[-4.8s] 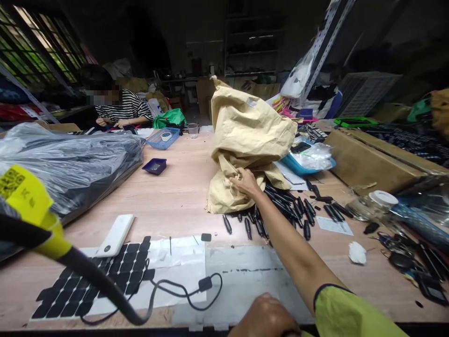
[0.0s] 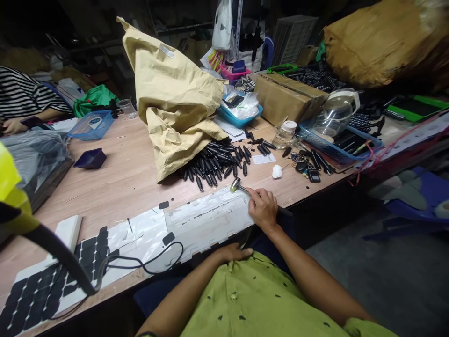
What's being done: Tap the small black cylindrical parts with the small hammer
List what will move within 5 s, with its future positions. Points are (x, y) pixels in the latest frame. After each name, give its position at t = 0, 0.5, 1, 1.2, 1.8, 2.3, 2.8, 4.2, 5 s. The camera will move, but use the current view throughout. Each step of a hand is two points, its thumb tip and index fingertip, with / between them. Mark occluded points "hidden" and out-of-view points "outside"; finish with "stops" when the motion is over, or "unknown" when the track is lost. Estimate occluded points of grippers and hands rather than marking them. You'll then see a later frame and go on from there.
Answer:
small hammer with yellow-tipped head: (248, 193) (247, 193) (246, 192) (247, 193) (249, 192) (234, 200) (230, 205) (249, 190) (248, 192)
black cylindrical part: (199, 184) (199, 184) (198, 183) (198, 189) (210, 203) (212, 202) (212, 203) hidden hidden
left hand: (253, 252)/(244, 249) (279, 282)/(271, 261) (198, 181)/(196, 183) (200, 190)/(199, 190) (211, 205)/(211, 201) (213, 205)/(214, 201) (213, 205)/(215, 202) (232, 261)/(233, 260) (238, 258)/(240, 255)
right hand: (253, 199)/(245, 188) (252, 199)/(245, 189) (252, 200)/(244, 189) (252, 200)/(245, 189) (252, 196)/(245, 190) (239, 204)/(230, 198) (238, 208)/(227, 202) (254, 194)/(247, 188) (254, 195)/(247, 189)

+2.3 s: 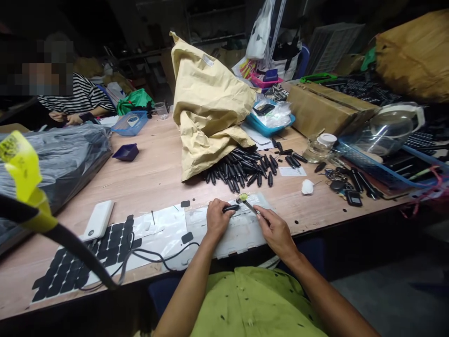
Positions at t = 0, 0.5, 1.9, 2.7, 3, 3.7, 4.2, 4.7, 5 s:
small hammer with yellow-tipped head: (254, 210) (249, 214) (270, 202) stops
left hand: (230, 211)/(231, 208) (230, 211)/(232, 209) (245, 274)/(246, 274) (251, 273)/(254, 270) (256, 273)/(256, 274) (248, 254)/(246, 261) stops
right hand: (259, 215)/(250, 207) (257, 219)/(247, 211) (276, 206)/(269, 200) stops

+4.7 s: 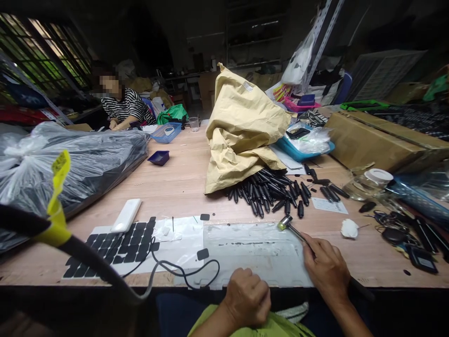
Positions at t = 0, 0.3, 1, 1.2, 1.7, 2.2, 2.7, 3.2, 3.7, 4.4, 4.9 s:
small hammer with yellow-tipped head: (300, 237) (299, 235) (294, 233) (295, 233) (295, 233) (273, 236) (264, 238) (299, 233) (301, 234) stops
black cylindrical part: hidden hidden (247, 203) (247, 208) (249, 225) (250, 227) (251, 227) (253, 227) (278, 266) (266, 310) hidden
left hand: (263, 287)/(262, 297) (263, 287)/(261, 296) (250, 206)/(248, 209) (246, 213)/(244, 214) (245, 229)/(246, 226) (247, 231)/(249, 227) (247, 231)/(250, 228) (249, 231)/(251, 228) (268, 270)/(271, 265) (260, 313)/(264, 306) (248, 302)/(250, 302)
right hand: (307, 243)/(300, 232) (306, 243)/(297, 233) (303, 240)/(294, 229) (303, 239)/(293, 229) (303, 238)/(293, 228) (280, 244)/(267, 233) (273, 245)/(260, 233) (307, 241)/(297, 231) (307, 239)/(299, 229) stops

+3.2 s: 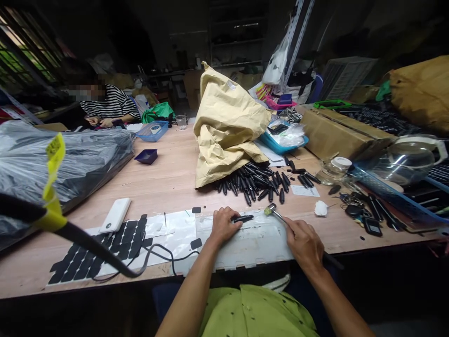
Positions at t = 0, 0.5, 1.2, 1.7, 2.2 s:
black cylindrical part: (242, 218) (265, 249) (257, 291) hidden hidden
left hand: (239, 222)/(240, 219) (257, 253)/(259, 249) (251, 294)/(255, 288) (241, 287)/(243, 288) (238, 288)/(241, 275)

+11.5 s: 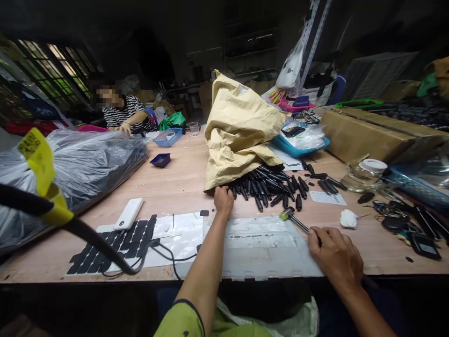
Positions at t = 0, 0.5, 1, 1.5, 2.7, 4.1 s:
small hammer with yellow-tipped head: (303, 227) (303, 227) (309, 225) (265, 233) (287, 229) (284, 227)
black cylindrical part: (229, 191) (228, 199) (246, 224) (245, 226) (258, 254) hidden
left hand: (228, 190)/(228, 188) (228, 203)/(228, 199) (241, 228)/(245, 223) (244, 229)/(247, 224) (255, 258)/(258, 253) (239, 226)/(240, 224)
right hand: (313, 230)/(310, 229) (311, 233)/(309, 232) (306, 236)/(307, 234) (275, 247)/(263, 229) (297, 239)/(285, 225) (294, 236)/(283, 225)

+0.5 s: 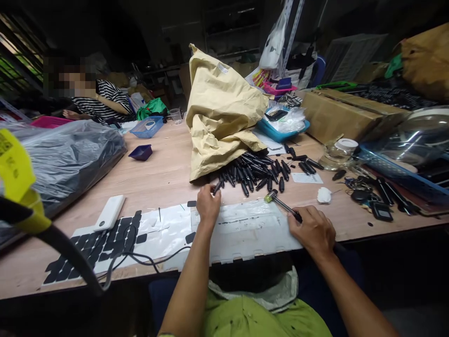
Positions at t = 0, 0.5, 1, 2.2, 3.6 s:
small hammer with yellow-tipped head: (286, 208) (291, 206) (252, 217) (272, 211) (270, 210)
black cylindrical part: (216, 188) (235, 211) (234, 212) (246, 237) hidden
left hand: (217, 193)/(217, 189) (230, 215)/(234, 210) (233, 216)/(236, 211) (243, 241)/(247, 236) (228, 213)/(229, 211)
right hand: (293, 212)/(292, 211) (289, 216)/(290, 214) (262, 229)/(250, 214) (281, 219)/(271, 208) (279, 217)/(269, 208)

